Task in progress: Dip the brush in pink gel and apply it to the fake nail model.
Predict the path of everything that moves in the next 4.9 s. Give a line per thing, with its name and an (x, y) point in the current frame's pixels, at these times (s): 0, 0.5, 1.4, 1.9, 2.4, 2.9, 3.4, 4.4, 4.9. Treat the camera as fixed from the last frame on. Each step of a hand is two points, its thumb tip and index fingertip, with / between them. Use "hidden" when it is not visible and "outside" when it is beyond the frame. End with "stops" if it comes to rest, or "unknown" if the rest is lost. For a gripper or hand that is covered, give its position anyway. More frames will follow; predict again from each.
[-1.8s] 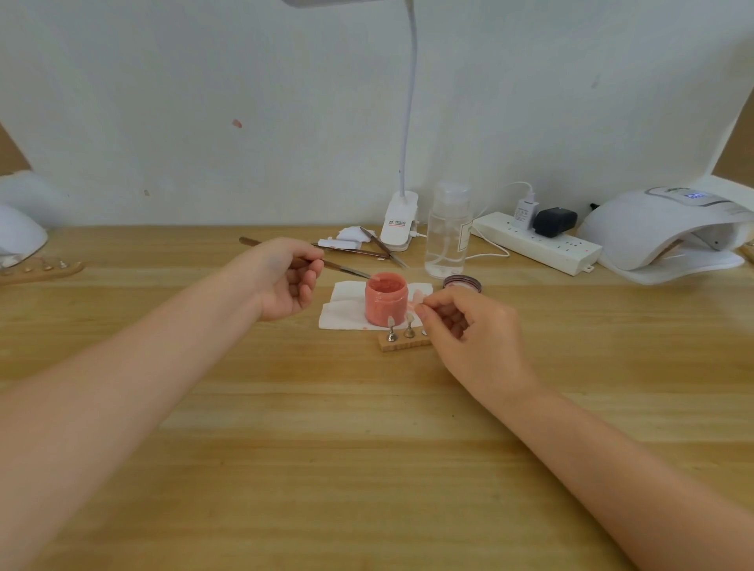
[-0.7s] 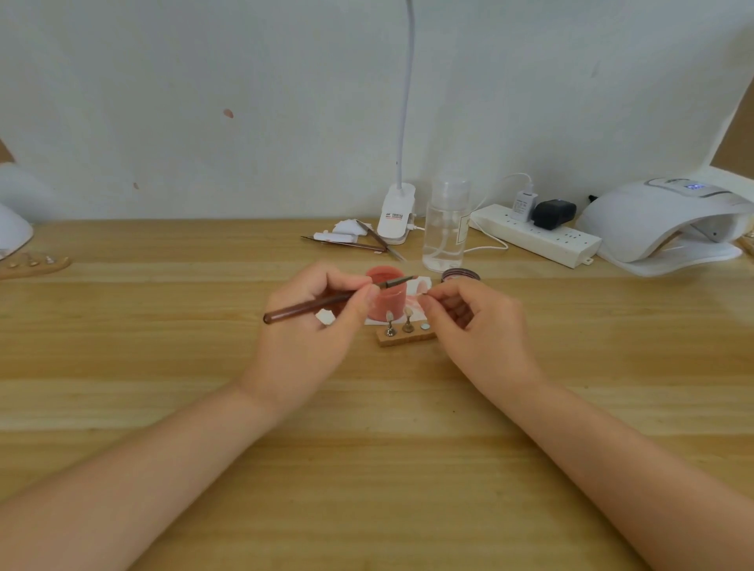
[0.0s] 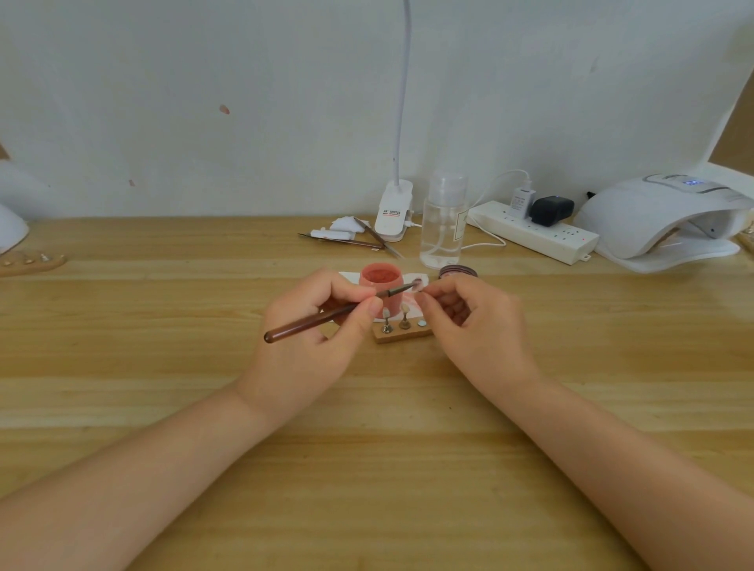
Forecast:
brown-handled nail brush: (343, 310) (333, 297) (339, 310) (345, 308) (340, 318) (332, 311) (335, 306) (323, 296) (338, 317)
left hand: (380, 298)/(382, 297) (374, 284)/(368, 287) (381, 296)/(372, 304) (379, 301)/(380, 297) (375, 308)/(375, 310) (373, 297)/(363, 307) (375, 287)/(361, 304) (360, 279)/(350, 293) (381, 304)/(368, 311)

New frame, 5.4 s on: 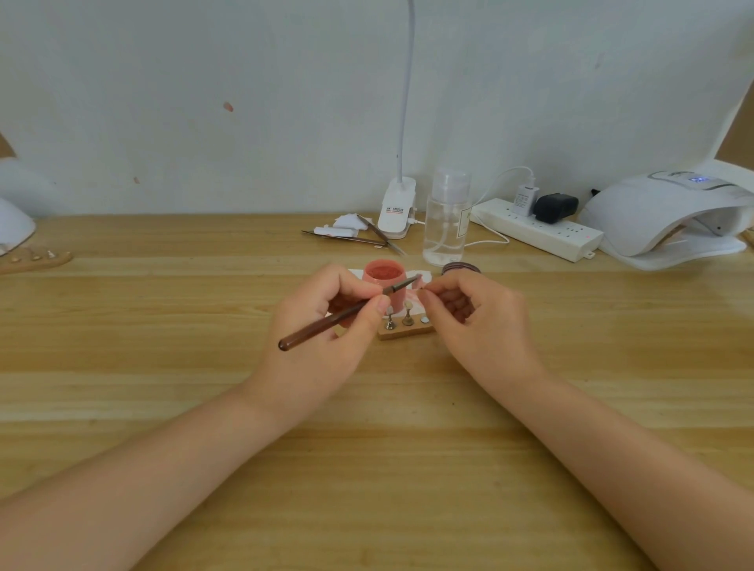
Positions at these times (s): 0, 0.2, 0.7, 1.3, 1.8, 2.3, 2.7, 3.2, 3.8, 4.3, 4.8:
brown-handled nail brush: (351, 310) (349, 325) (359, 324) (338, 301) (335, 306) (317, 294) (316, 293) (316, 294) (315, 293) (309, 290) (309, 290)
fake nail tip on metal stand: (419, 285) (421, 285) (421, 284) (424, 282) (425, 281) (434, 275) (429, 279) (427, 287) (425, 311) (425, 314) hidden
left hand: (385, 299)/(384, 301) (393, 311)/(379, 318) (391, 313)/(390, 314) (374, 281)/(364, 298) (374, 290)/(364, 303) (344, 275)/(343, 288) (342, 273)/(341, 286) (342, 275)/(340, 285) (338, 277)/(336, 284) stops
right hand: (422, 292)/(420, 294) (426, 292)/(424, 292) (426, 292)/(424, 292) (426, 291)/(424, 291) (426, 289)/(424, 291) (430, 282)/(426, 272) (429, 282)/(426, 276) (423, 291)/(424, 299) (418, 303)/(420, 314) (415, 316)/(426, 330) (404, 313)/(416, 323)

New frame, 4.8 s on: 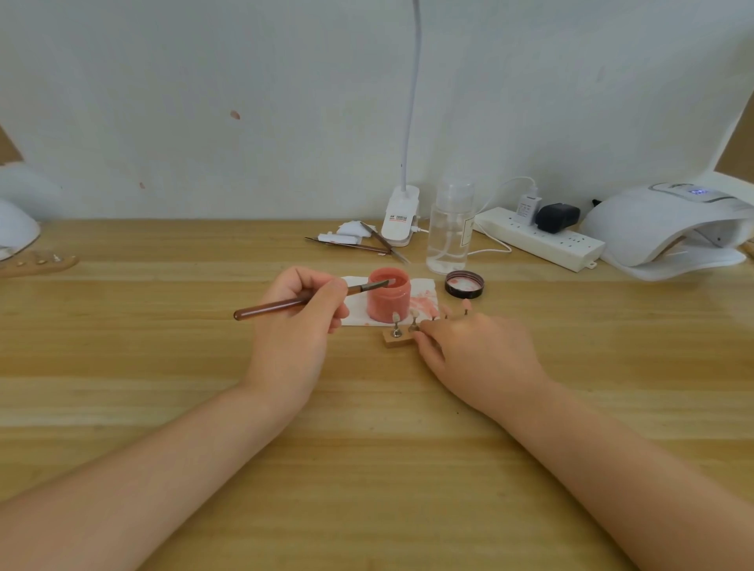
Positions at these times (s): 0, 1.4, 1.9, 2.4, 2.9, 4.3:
brown-handled nail brush: (316, 298) (347, 321) (357, 329) (355, 339) (352, 323) (342, 335)
fake nail tip on metal stand: (415, 321) (429, 302) (429, 292) stops
wooden nail stand base: (409, 337) (431, 333) stops
left hand: (340, 284)/(339, 291) (384, 303)/(373, 311) (386, 315)/(387, 314) (389, 321)/(382, 324) (388, 307)/(382, 313) (377, 310)/(365, 325)
right hand: (409, 321)/(420, 332) (430, 309)/(430, 309) (434, 301)/(433, 298) stops

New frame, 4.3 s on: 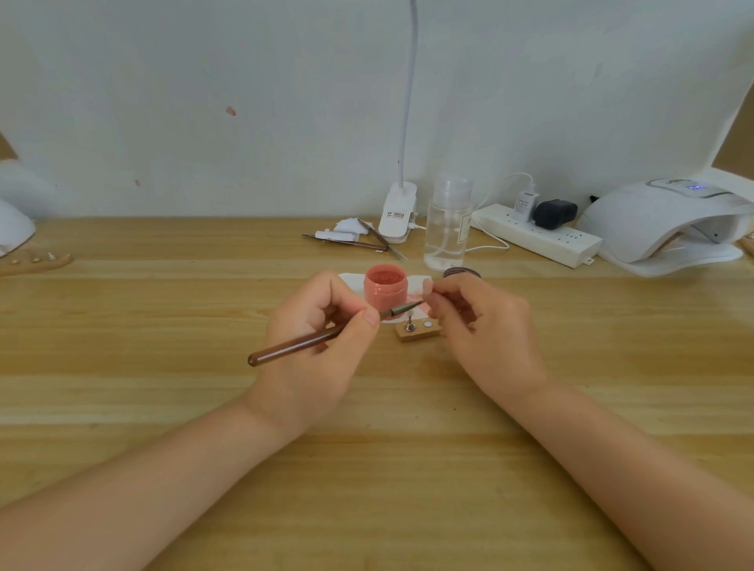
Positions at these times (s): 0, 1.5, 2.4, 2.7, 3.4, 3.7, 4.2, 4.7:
brown-handled nail brush: (338, 331) (352, 334) (355, 322) (350, 337) (340, 326) (352, 316) (343, 309) (336, 309)
left hand: (373, 306)/(361, 321) (389, 315)/(385, 320) (396, 307)/(389, 305) (386, 319)/(376, 327) (376, 302)/(364, 316) (387, 304)/(383, 306) (382, 284)/(370, 300) (366, 291)/(359, 308)

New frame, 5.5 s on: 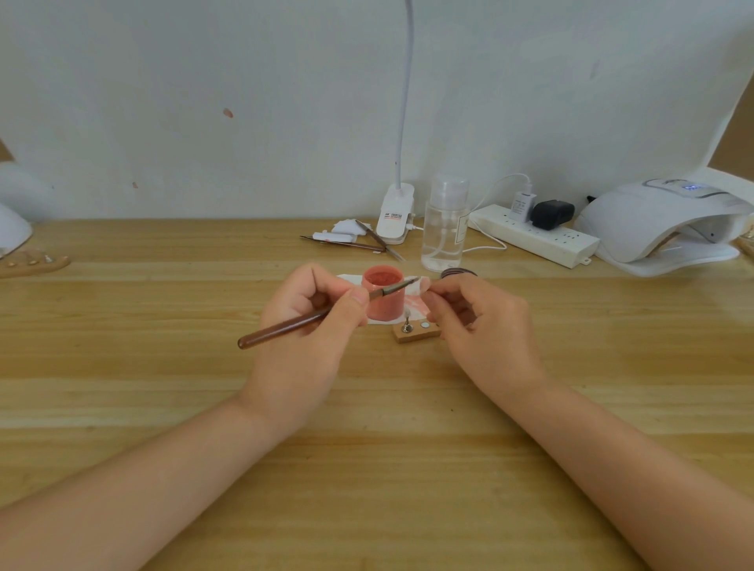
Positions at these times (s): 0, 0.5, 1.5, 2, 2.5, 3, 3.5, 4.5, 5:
brown-handled nail brush: (330, 311) (342, 325) (360, 227) (331, 224) (301, 236) (303, 255) (300, 233) (364, 327) (358, 321)
left hand: (372, 293)/(358, 305) (386, 310)/(370, 317) (371, 230)/(356, 246) (347, 219)/(346, 231) (315, 230)/(312, 239) (315, 246)/(313, 253) (323, 221)/(317, 226) (393, 311)/(390, 304) (396, 299)/(395, 293)

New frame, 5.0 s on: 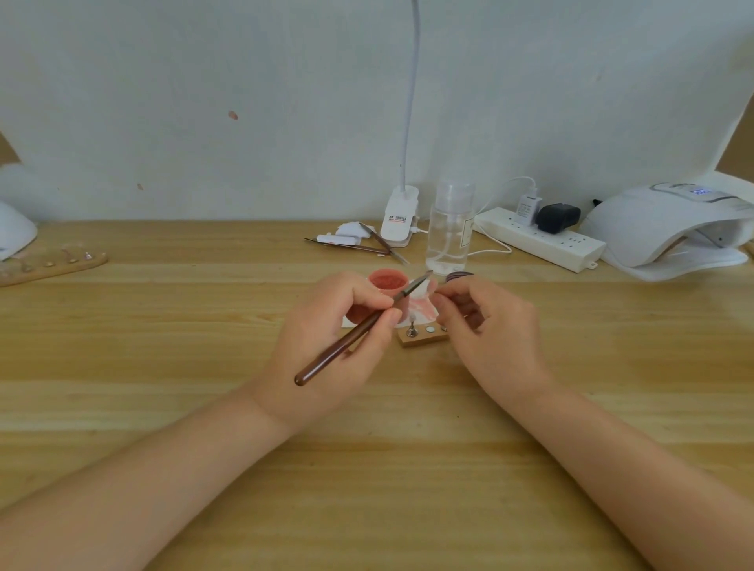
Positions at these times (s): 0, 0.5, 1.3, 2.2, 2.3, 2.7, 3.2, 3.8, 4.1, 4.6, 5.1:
brown-handled nail brush: (364, 326) (353, 342) (349, 317) (357, 335) (350, 336) (353, 318) (355, 320) (353, 318) (360, 333) (350, 310) (348, 311)
left hand: (402, 304)/(401, 298) (393, 308)/(391, 316) (384, 302)/(383, 308) (394, 319)/(390, 325) (387, 316)/(381, 323) (386, 306)/(387, 312) (388, 308)/(390, 310) (388, 306)/(390, 310) (403, 317)/(394, 325) (383, 299)/(382, 308) (383, 297)/(381, 309)

